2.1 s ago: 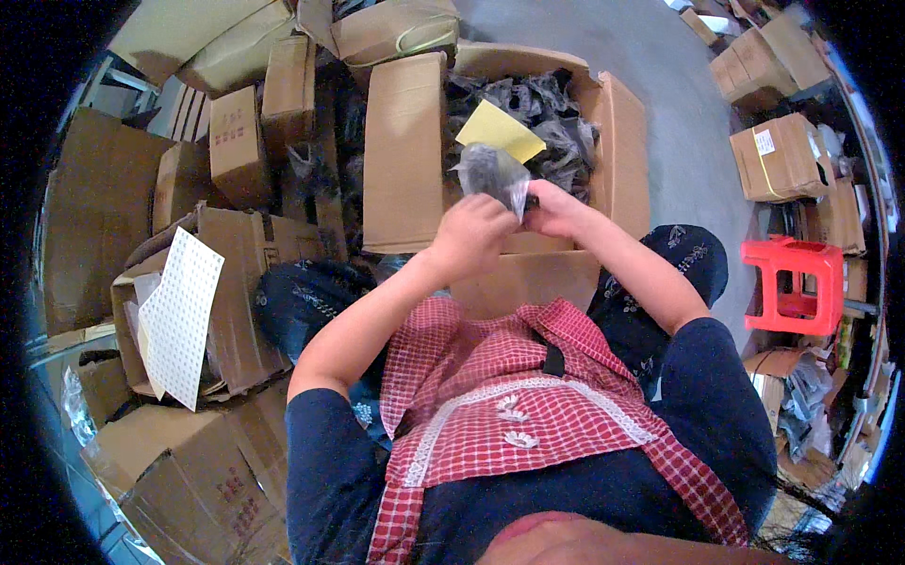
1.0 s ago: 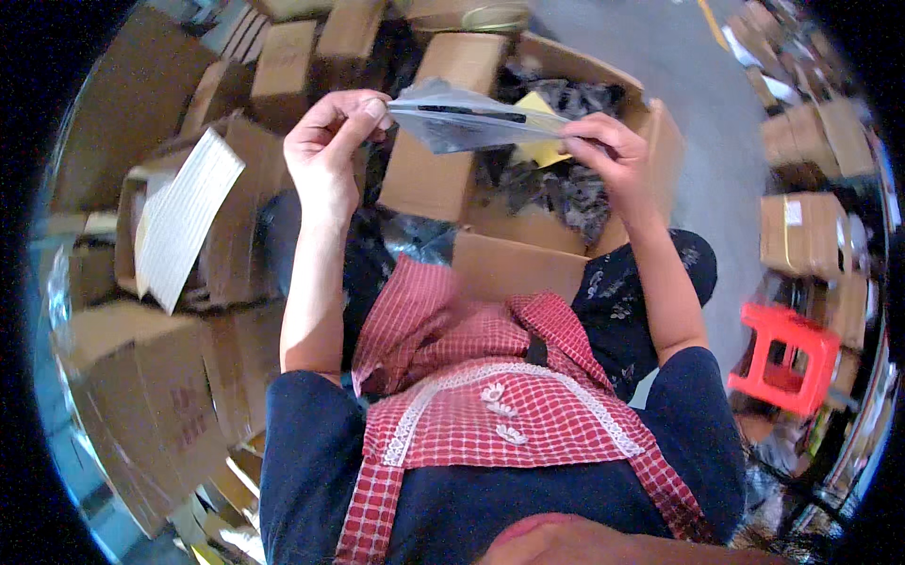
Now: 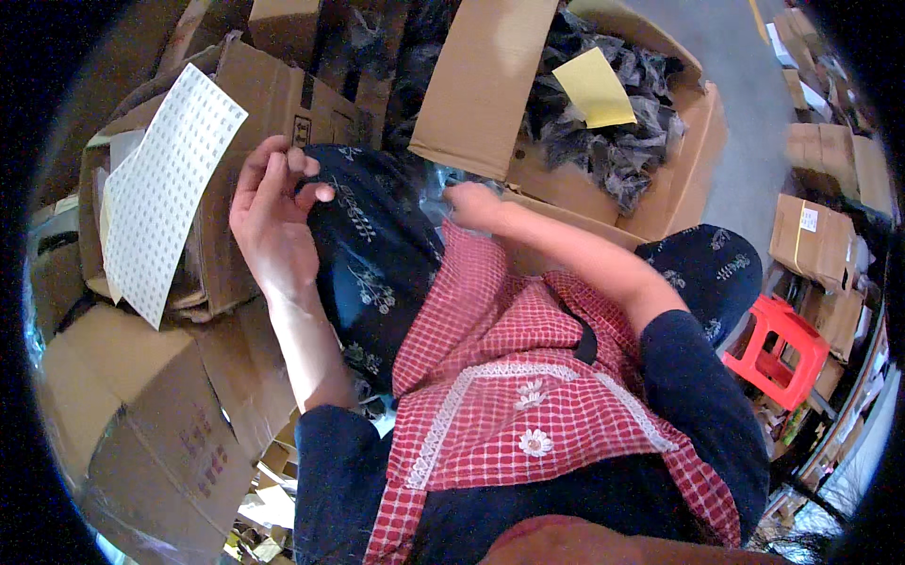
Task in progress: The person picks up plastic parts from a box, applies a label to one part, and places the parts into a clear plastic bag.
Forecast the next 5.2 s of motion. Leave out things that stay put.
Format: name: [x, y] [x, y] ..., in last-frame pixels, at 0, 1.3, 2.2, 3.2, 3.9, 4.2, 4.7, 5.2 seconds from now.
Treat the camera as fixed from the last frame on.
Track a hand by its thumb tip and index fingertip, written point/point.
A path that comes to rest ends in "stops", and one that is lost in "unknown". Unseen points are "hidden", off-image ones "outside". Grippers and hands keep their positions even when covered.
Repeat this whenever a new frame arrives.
clear plastic bag with black parts: [441, 195] [673, 313] [753, 264] [696, 294] [683, 357] [641, 311] [609, 235] [653, 458]
left hand: [269, 163]/[281, 139] [487, 124]/[490, 117] [556, 106]/[589, 116] [528, 114]/[580, 112] [510, 116]/[559, 98] [489, 131]/[517, 96] [499, 121]/[553, 98] [493, 130]/[553, 125]
right hand: [454, 209]/[452, 201] [622, 191]/[600, 171] [709, 233]/[720, 224] [642, 306]/[637, 283] [644, 292]/[649, 270] [635, 297]/[634, 279] [647, 278]/[672, 231] [669, 252]/[682, 246]

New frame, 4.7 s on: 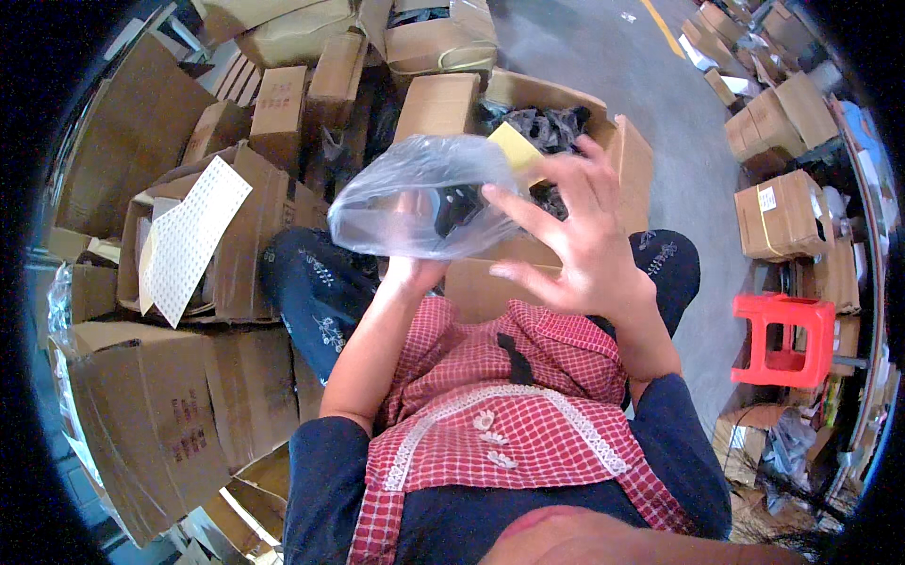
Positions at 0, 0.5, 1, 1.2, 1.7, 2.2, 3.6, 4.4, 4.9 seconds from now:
clear plastic bag with black parts: [427, 198] [427, 205] [373, 345] [299, 438] [370, 513] [419, 524] hidden hidden hidden
clear plastic bag: hidden hidden hidden hidden hidden hidden hidden [519, 183] [456, 135]
left hand: [402, 180]/[446, 159] [399, 187]/[451, 179] [386, 341]/[382, 323] [283, 437]/[285, 421] [377, 522]/[377, 521] [408, 526]/[404, 527] [288, 196]/[307, 212] [446, 201]/[441, 194] [425, 120]/[456, 117]
right hand: [519, 249]/[504, 196] [514, 214]/[516, 204] [385, 326]/[370, 316] [398, 268]/[393, 265] [508, 230]/[511, 231] [558, 236]/[562, 237] [459, 221]/[470, 215] [517, 141]/[518, 142] [478, 124]/[476, 112]

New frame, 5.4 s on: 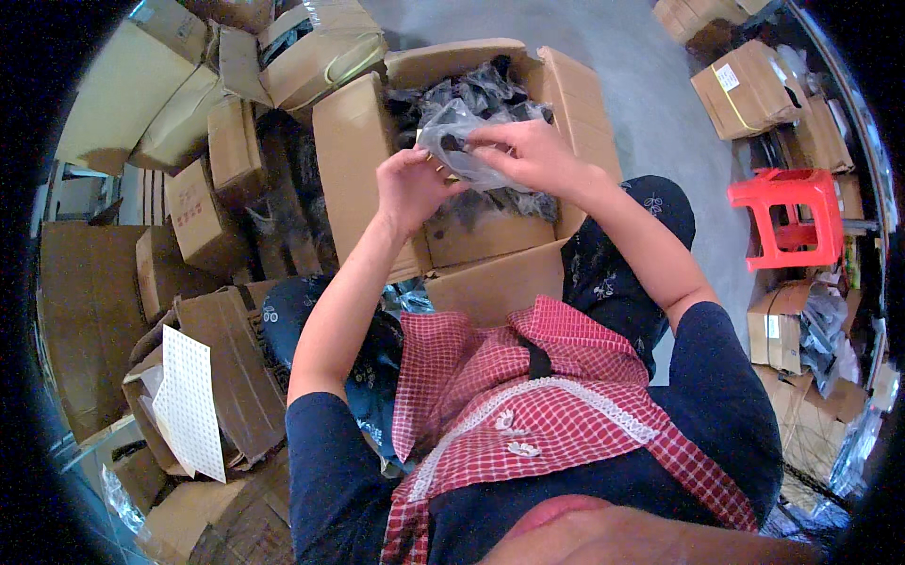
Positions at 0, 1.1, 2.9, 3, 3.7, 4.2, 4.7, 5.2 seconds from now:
clear plastic bag: [467, 147] [460, 152] [468, 237] stops
stack of black plastic brackets: hidden hidden hidden hidden [318, 138] [353, 120] [336, 143] [348, 148]
black plastic bracket: hidden hidden hidden hidden [444, 161] [387, 117] [411, 71] [365, 135]
left hand: [417, 150]/[446, 132] [410, 135]/[407, 126] [295, 91]/[309, 90] [299, 87]/[313, 86] [269, 98]/[285, 85] [371, 107]/[365, 84] [306, 110]/[333, 77] [347, 110]/[378, 102]
right hand: [480, 157]/[470, 138] [510, 112]/[495, 115] [462, 232]/[467, 227] [456, 224]/[463, 218] [455, 162]/[453, 165] [418, 141]/[413, 133] [446, 115]/[434, 100] [405, 164]/[395, 150]

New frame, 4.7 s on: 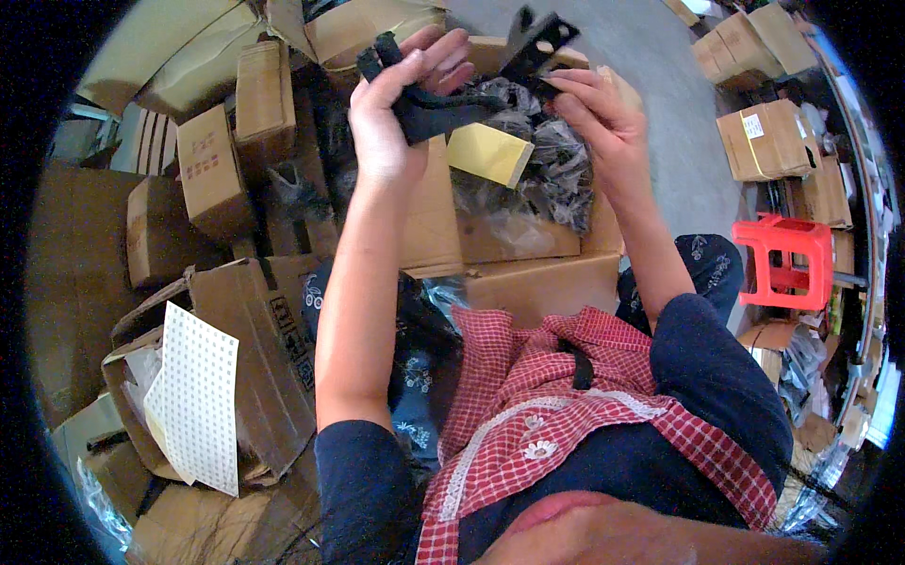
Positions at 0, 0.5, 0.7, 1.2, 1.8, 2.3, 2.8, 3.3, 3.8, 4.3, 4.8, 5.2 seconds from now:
yellow-backed label sheet: [489, 153] [489, 153] [489, 153] [489, 153] [489, 153] [489, 153] [489, 153] [495, 198] [543, 219] [543, 219] [543, 219] [580, 221]
stack of black plastic brackets: [428, 102] [443, 110] [411, 93] [387, 112] [384, 107] [347, 102] [346, 109] [337, 103] [357, 104] [368, 96] [348, 98] [362, 98]
black plastic bracket: [534, 51] [463, 102] hidden hidden hidden hidden hidden hidden hidden hidden hidden hidden
left hand: [410, 54]/[436, 32] [461, 69]/[482, 72] [365, 58]/[387, 46] [348, 65]/[365, 51] [356, 69]/[369, 68] [308, 74]/[320, 68] [308, 75]/[325, 66] [292, 78]/[312, 64] [309, 71]/[329, 57] [326, 66]/[339, 51] [313, 76]/[322, 59] [323, 72]/[334, 54]
right hand: [560, 105]/[549, 86] [497, 142]/[489, 126] [530, 54]/[508, 60] [553, 67]/[538, 74] [555, 166]/[558, 163] [496, 44]/[505, 50] [551, 193]/[545, 186] [510, 202]/[494, 185] [503, 147]/[494, 139] [529, 128]/[506, 114] [507, 147]/[485, 128] [552, 266]/[547, 259]

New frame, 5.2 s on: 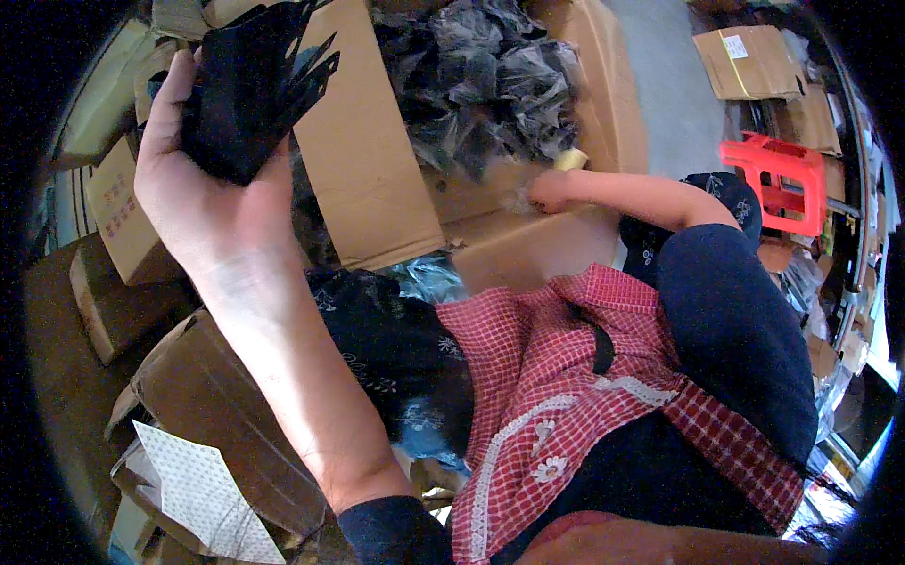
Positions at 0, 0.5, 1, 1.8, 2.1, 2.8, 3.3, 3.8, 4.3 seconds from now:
yellow-backed label sheet: [568, 162] [527, 177] stops
stack of black plastic brackets: [250, 93] [266, 91] [318, 77] [476, 97] [466, 107] [456, 98] [462, 95] [473, 105] [427, 77]
black plastic bracket: hidden hidden [583, 139] [511, 123] hidden hidden hidden hidden hidden
left hand: [186, 85]/[197, 53] [196, 72]/[213, 48] [271, 23]/[303, 10] [502, 80]/[490, 49] [485, 81]/[475, 64] [421, 47]/[447, 53] [430, 29]/[461, 53] [456, 33]/[514, 54] [406, 6]/[435, 11]
right hand: [542, 213]/[535, 205] [497, 116]/[505, 110] [588, 114]/[595, 118] [548, 157]/[564, 147] [537, 131]/[529, 137] [488, 84]/[474, 81] [521, 54]/[505, 62] [515, 75]/[486, 79] [509, 114]/[509, 101]

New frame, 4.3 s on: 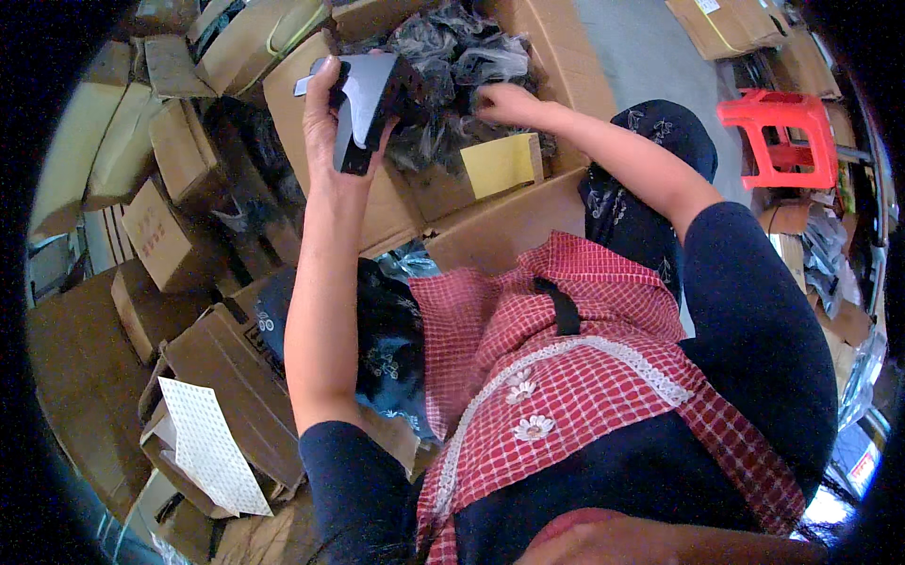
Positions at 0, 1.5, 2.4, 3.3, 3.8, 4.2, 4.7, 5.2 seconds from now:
yellow-backed label sheet: [502, 164] [507, 148] [452, 98] [479, 135] [460, 153] [456, 149] [476, 162] [460, 159]
stack of black plastic brackets: [365, 105] [427, 155] [403, 134] [419, 150] [393, 137] [399, 140] [406, 147] [398, 145]
left hand: [331, 59]/[362, 52] [415, 111]/[442, 99] [419, 105]/[392, 99] [435, 117]/[422, 112] [394, 97]/[397, 98] [399, 98]/[404, 100] [400, 94]/[420, 102] [391, 97]/[405, 101]
right hand: [478, 115]/[478, 103] [430, 95]/[432, 113] [438, 67]/[420, 58] [435, 82]/[431, 72] [439, 124]/[446, 115] [423, 107]/[437, 89] [427, 126]/[442, 108] [429, 128]/[416, 103]

